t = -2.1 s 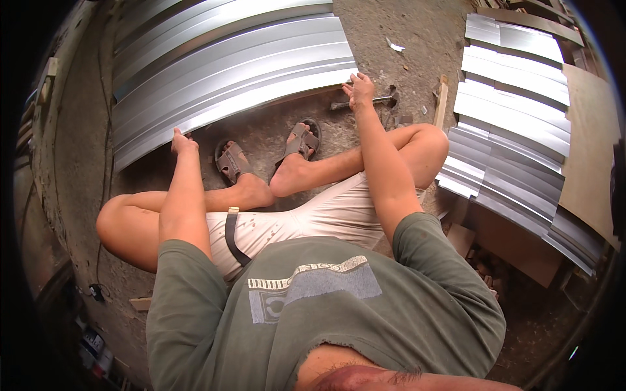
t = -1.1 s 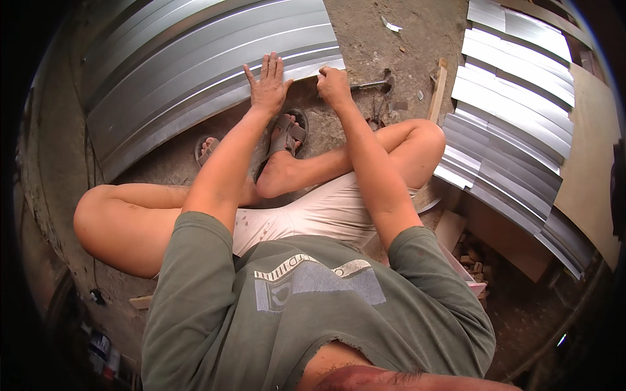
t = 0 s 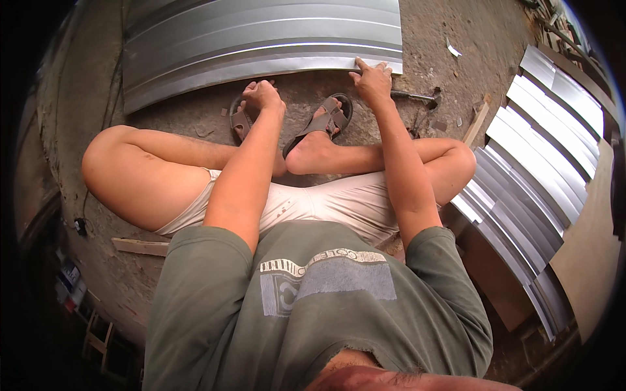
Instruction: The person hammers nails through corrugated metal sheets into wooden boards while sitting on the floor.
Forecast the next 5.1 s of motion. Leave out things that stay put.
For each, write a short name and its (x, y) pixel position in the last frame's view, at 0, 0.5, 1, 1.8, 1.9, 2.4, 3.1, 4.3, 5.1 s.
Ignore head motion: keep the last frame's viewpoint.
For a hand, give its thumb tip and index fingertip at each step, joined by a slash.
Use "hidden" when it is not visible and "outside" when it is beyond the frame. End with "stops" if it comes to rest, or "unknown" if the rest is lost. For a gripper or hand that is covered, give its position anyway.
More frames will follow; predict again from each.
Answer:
large corrugated metal sheet: (259, 37) (262, 35) (259, 35) (274, 28) (259, 34) (266, 30) (260, 32) (269, 38) (265, 39)
short wooden board: hidden (292, 76) (312, 74) (324, 70) (316, 74) (343, 78) stops
left hand: (265, 82)/(252, 81) (282, 81)/(274, 74) (286, 77)/(276, 77) (287, 68)/(276, 67) (281, 71)/(272, 70) (282, 72)/(273, 72) (271, 69)/(270, 74) (349, 75)/(335, 49) unknown
right hand: (351, 73)/(358, 58) (353, 74)/(359, 59) (354, 75)/(360, 59) (402, 60)/(407, 60) (397, 55)/(403, 56) (400, 68)/(402, 76) (393, 70)/(397, 72) (397, 73)/(399, 76) (400, 71)/(406, 77)

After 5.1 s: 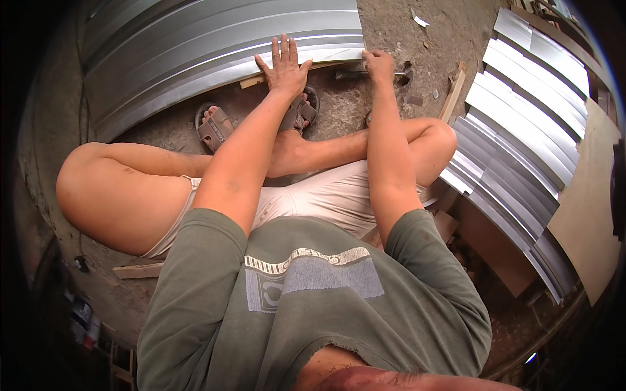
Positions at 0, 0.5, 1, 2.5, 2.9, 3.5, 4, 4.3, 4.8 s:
large corrugated metal sheet: (221, 41) (229, 28) (234, 28) (238, 16) (232, 21) (226, 29) (219, 37) (218, 33) (223, 15)
right hand: (368, 50)/(375, 55) (310, 29)/(333, 14) (302, 28)/(327, 17) (334, 15)/(360, 6) (309, 20)/(331, 4) (303, 21)/(327, 5) (271, 28)/(289, 5) (272, 31)/(289, 8) (286, 19)/(308, 4)

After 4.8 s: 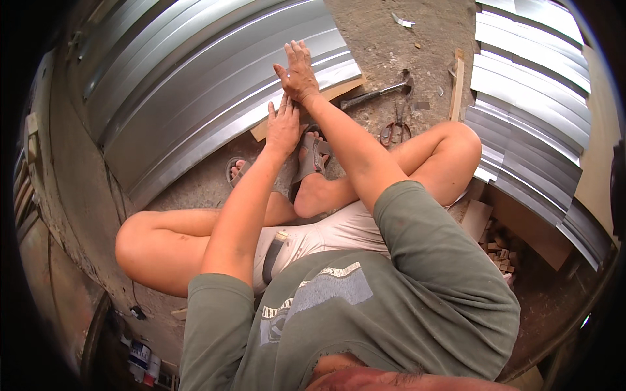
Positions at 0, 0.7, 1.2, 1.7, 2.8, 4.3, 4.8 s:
large corrugated metal sheet: (213, 80) (212, 81) (213, 82) (214, 82) (220, 80) (217, 93) (223, 90)
claw hammer: (379, 93) (372, 90) (424, 74) (537, 100) (378, 92) (370, 94) (364, 95)
left hand: (303, 122)/(294, 101) (293, 114)/(292, 91) (299, 112)/(299, 88) (297, 110)/(298, 84) (293, 115)/(299, 91) (285, 121)/(293, 97) (284, 120)/(292, 96)
right hand: (273, 67)/(288, 44) (367, 81)/(388, 78) (416, 63)/(414, 67) (519, 106)/(513, 103) (374, 104)/(380, 106) stops

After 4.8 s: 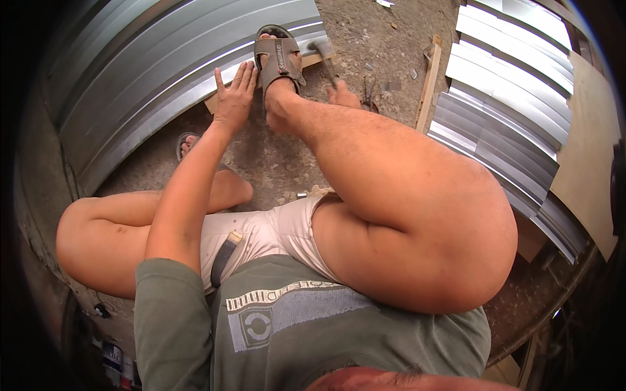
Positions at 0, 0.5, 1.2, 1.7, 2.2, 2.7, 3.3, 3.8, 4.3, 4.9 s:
large corrugated metal sheet: (179, 61) (175, 65) (170, 63) (166, 61) (158, 71) (164, 72) (172, 65) (169, 63) (175, 68) (175, 70)
claw hammer: (330, 70) (333, 67) (347, 64) (375, 84) (425, 123) (498, 207) (357, 101) (348, 115) stops
right hand: (338, 79)/(347, 84) (337, 84)/(346, 88) (341, 77)/(352, 83) (353, 75)/(356, 77) (360, 89)/(360, 80) (310, 45)/(315, 32) (349, 27)/(354, 25) (320, 31)/(323, 35) (319, 37)/(324, 41) (338, 59)/(351, 61)

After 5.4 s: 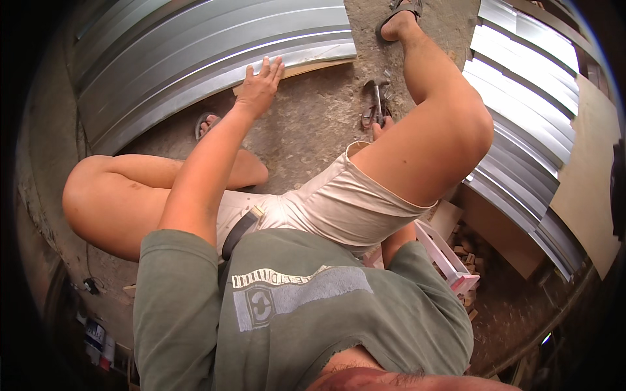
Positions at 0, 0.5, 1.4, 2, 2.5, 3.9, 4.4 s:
large corrugated metal sheet: (210, 51) (209, 39) (219, 41) (213, 47) (214, 30) (214, 40) (211, 43)
claw hammer: (379, 109) (529, 202) (333, 73) (318, 72) (312, 80) (346, 72) (344, 68)
left hand: (263, 87)/(280, 64) (267, 83)/(281, 63) (265, 82)/(281, 62) (263, 86)/(279, 63) (285, 72)/(264, 64) (285, 73)/(267, 71) (286, 72)/(266, 69)
right hand: (382, 137)/(385, 141) (511, 188)/(506, 187) (328, 88)/(335, 96) (315, 91)/(323, 99) (312, 93)/(319, 100) (341, 87)/(345, 97) (343, 80)/(349, 88)

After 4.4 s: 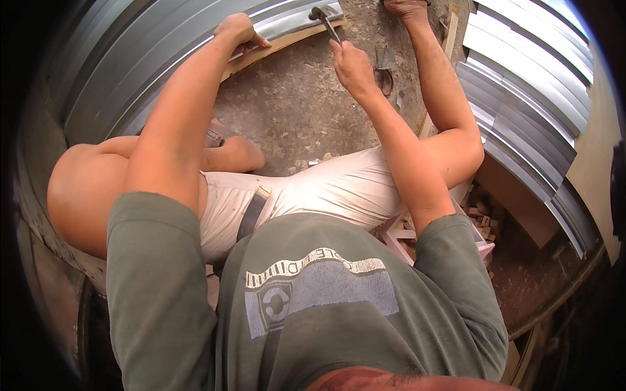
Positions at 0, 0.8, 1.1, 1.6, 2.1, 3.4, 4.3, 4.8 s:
claw hammer: (332, 33) (322, 38) (317, 42) (301, 45) (300, 46) (348, 39) (350, 39) (307, 39)
left hand: (269, 45)/(246, 46) (269, 45)/(249, 46) (270, 45)/(248, 46) (268, 44)/(245, 45) (268, 46)/(247, 47) (268, 45)/(246, 46) (262, 50)/(243, 51) (249, 53)/(227, 63)
right hand: (333, 46)/(342, 53) (323, 52)/(334, 60) (320, 55)/(331, 62) (307, 54)/(320, 60) (305, 60)/(318, 64) (345, 49)/(352, 56) (348, 45)/(355, 53) (309, 55)/(321, 62)

